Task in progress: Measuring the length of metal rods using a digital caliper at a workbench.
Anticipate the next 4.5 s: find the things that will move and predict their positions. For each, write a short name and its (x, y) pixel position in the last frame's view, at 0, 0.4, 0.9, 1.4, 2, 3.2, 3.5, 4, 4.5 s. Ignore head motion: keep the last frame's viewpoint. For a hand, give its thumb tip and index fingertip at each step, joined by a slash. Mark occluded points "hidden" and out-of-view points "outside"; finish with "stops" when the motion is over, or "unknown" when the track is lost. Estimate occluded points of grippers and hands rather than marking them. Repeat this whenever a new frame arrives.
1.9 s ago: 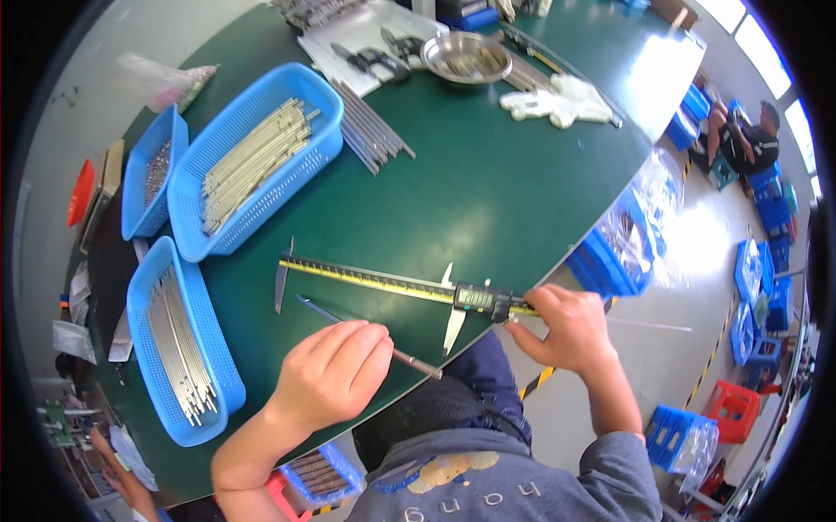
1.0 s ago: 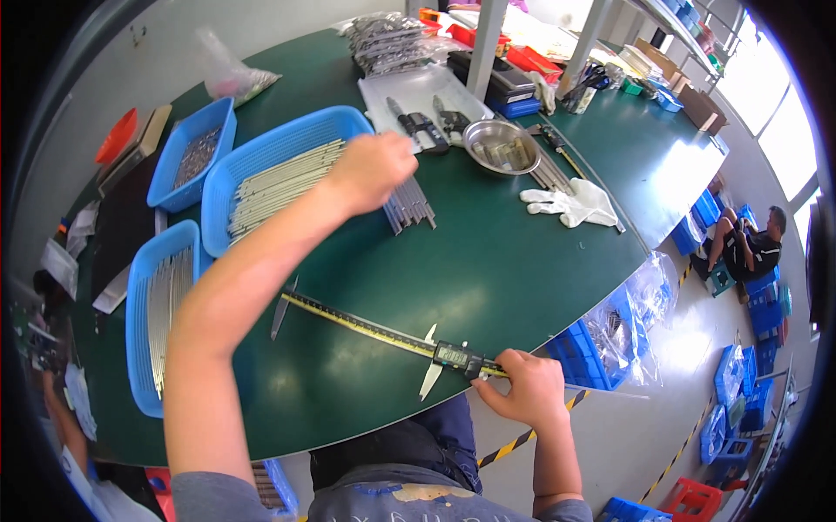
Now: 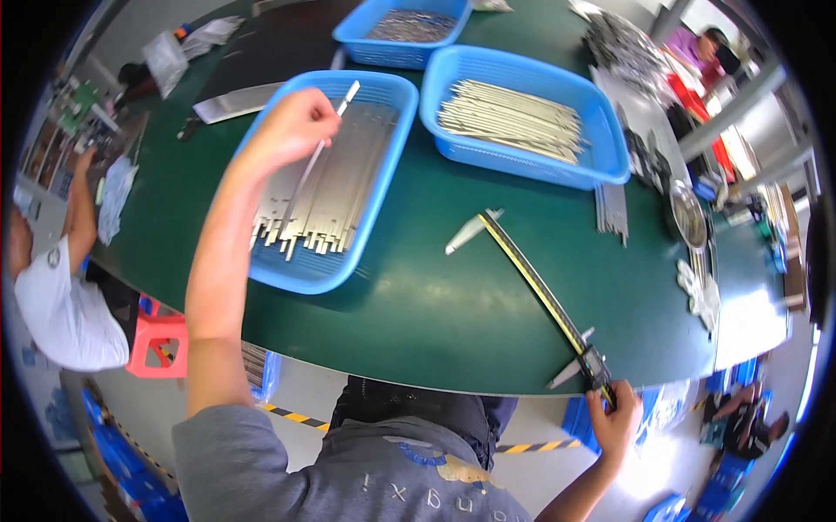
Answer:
digital caliper: (556, 311) (558, 336) (554, 347) (555, 344) (546, 345) (532, 343) stops
metal rod: (312, 162) (515, 346) (507, 341) (506, 334) (498, 327) (493, 324) (493, 327) (495, 325) (498, 322)
left hand: (341, 129)/(341, 121) (517, 393)/(539, 391) (509, 390)/(527, 386) (508, 387)/(526, 379) (504, 374)/(515, 370) (489, 361)/(511, 360) (488, 361)/(511, 360) (494, 365)/(511, 362) (502, 361)/(511, 359)
right hand: (588, 396)/(608, 399) (573, 424)/(590, 424) (564, 434)/(582, 435) (565, 433)/(582, 435) (561, 436)/(580, 433) (537, 430)/(561, 433) (535, 429)/(560, 433) (550, 435)/(569, 432) (551, 436)/(568, 433)

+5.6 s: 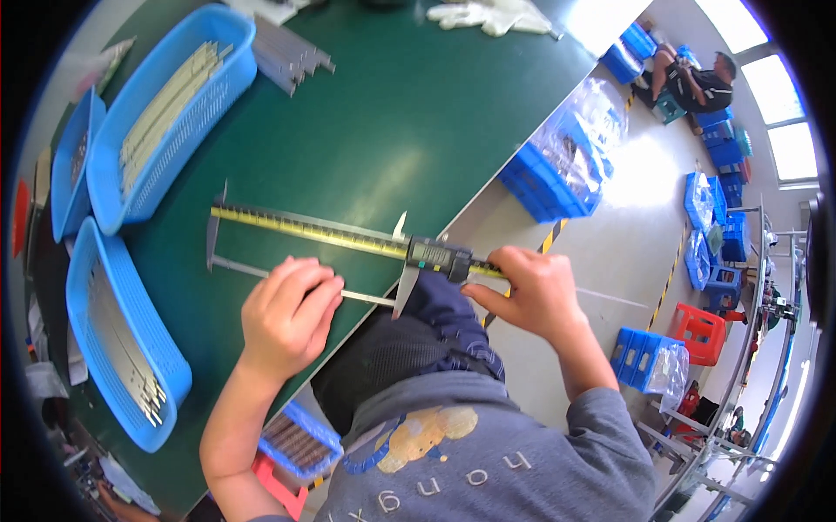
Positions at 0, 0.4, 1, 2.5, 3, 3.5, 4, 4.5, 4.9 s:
digital caliper: (368, 240) (337, 228) (338, 221) (373, 189) (366, 197) (395, 213) (399, 211) (400, 212) (404, 220)
metal rod: (303, 282) (132, 182) hidden hidden hidden hidden hidden hidden hidden
metal rod: hidden hidden hidden (124, 310) (193, 304) (336, 288) (326, 278) stops
left hand: (333, 298)/(334, 284) (128, 173)/(134, 145) (153, 130)/(152, 121) (127, 303)/(122, 306) (106, 260)/(93, 242) (362, 304)/(363, 291) (358, 301)/(344, 289) (352, 298)/(350, 285) (349, 304)/(346, 290)
right hand: (467, 289)/(496, 271) (427, 253)/(461, 234) (407, 246)/(446, 226) (477, 227)/(504, 209) (474, 233)/(501, 208) (495, 264)/(506, 239) (506, 267)/(514, 243) (506, 270)/(516, 244) (507, 277)/(515, 251)

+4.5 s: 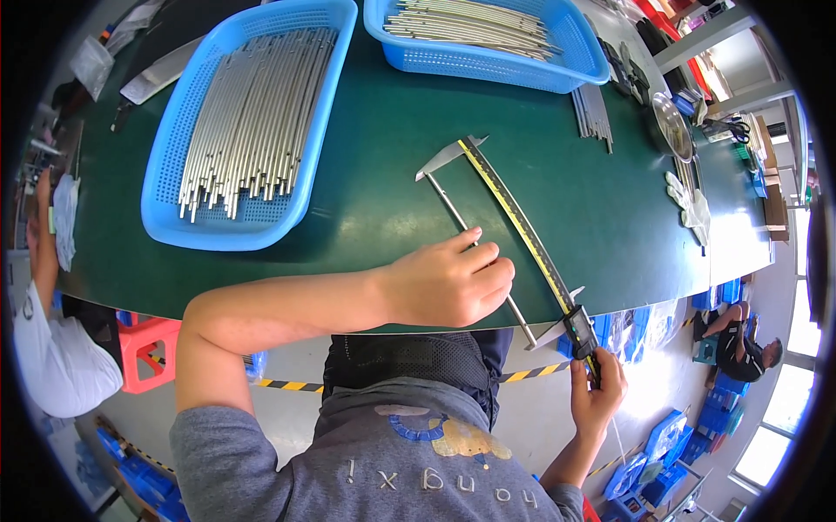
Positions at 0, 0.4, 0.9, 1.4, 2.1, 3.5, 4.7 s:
digital caliper: (543, 261) (543, 269) (523, 265) (516, 266) (513, 266) (515, 264) (517, 244)
metal rod: (485, 258) (482, 258) (469, 258) (464, 258) (460, 258) (466, 255) (488, 246)
left hand: (486, 289)/(497, 280) (481, 291)/(491, 281) (467, 276)/(484, 268) (460, 270)/(481, 263) (448, 258)/(481, 254) (460, 263)/(479, 263) (477, 244)/(494, 236)
right hand: (574, 360)/(593, 350) (572, 366)/(591, 353) (559, 364)/(581, 353) (547, 359)/(570, 354) (537, 360)/(567, 345) (552, 360)/(572, 351) (566, 332)/(585, 326)

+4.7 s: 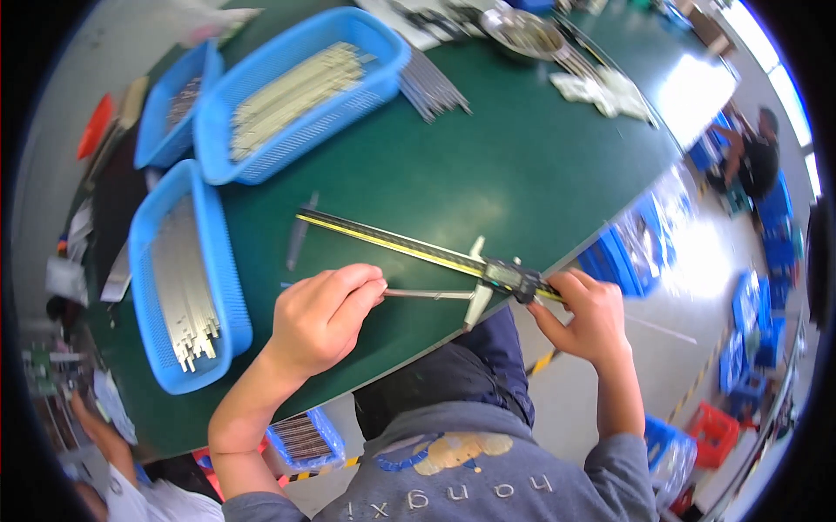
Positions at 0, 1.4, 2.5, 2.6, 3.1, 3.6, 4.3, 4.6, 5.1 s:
digital caliper: (438, 256) (450, 231) (464, 240) (466, 241) (466, 251) (450, 264) (441, 271) (442, 272) (426, 251)
metal rod: hidden hidden (394, 298) (392, 294) (391, 288) (380, 293) (375, 298) (375, 297) (272, 113)
left hand: (372, 293)/(375, 282) (211, 223)/(192, 227) (443, 339)/(445, 328) (443, 336)/(443, 325) (434, 323)/(443, 311) (415, 325)/(436, 308) (398, 318)/(414, 297) (394, 315)/(407, 297) (304, 104)/(309, 92)
right hand: (535, 305)/(553, 288) (544, 282)/(564, 265) (552, 304)/(565, 285) (553, 304)/(566, 286) (551, 317)/(563, 296) (536, 332)/(551, 311) (521, 335)/(543, 314) (516, 335)/(539, 314) (521, 301)/(542, 286)

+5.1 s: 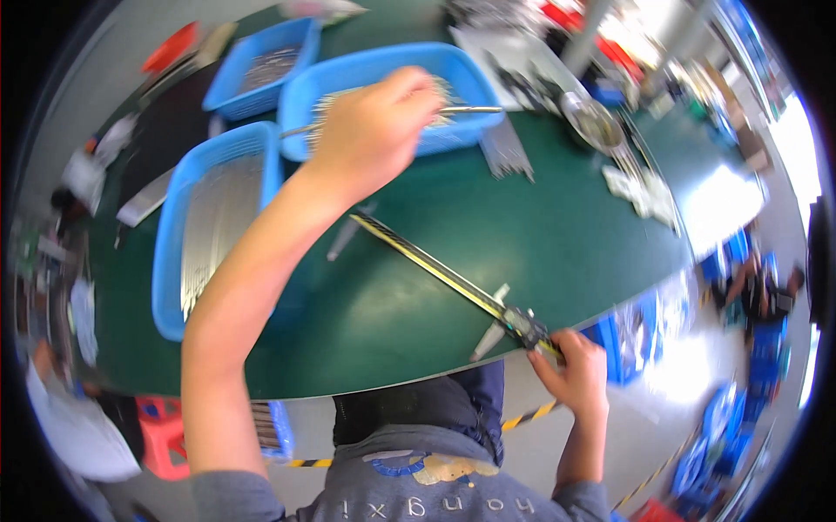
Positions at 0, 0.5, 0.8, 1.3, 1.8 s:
digital caliper: (464, 287) (486, 283) (486, 284) (489, 290) (492, 294)
metal rod: hidden hidden (235, 238) (441, 334) (427, 318)
left hand: (420, 121)/(430, 113) (306, 117)/(303, 117) (242, 190)/(237, 192) (472, 377)/(485, 364) (456, 357)/(473, 346)
right hand: (532, 355)/(553, 348) (554, 353)/(573, 348) (552, 357)/(574, 350) (551, 366)/(569, 354) (552, 367)/(569, 352)

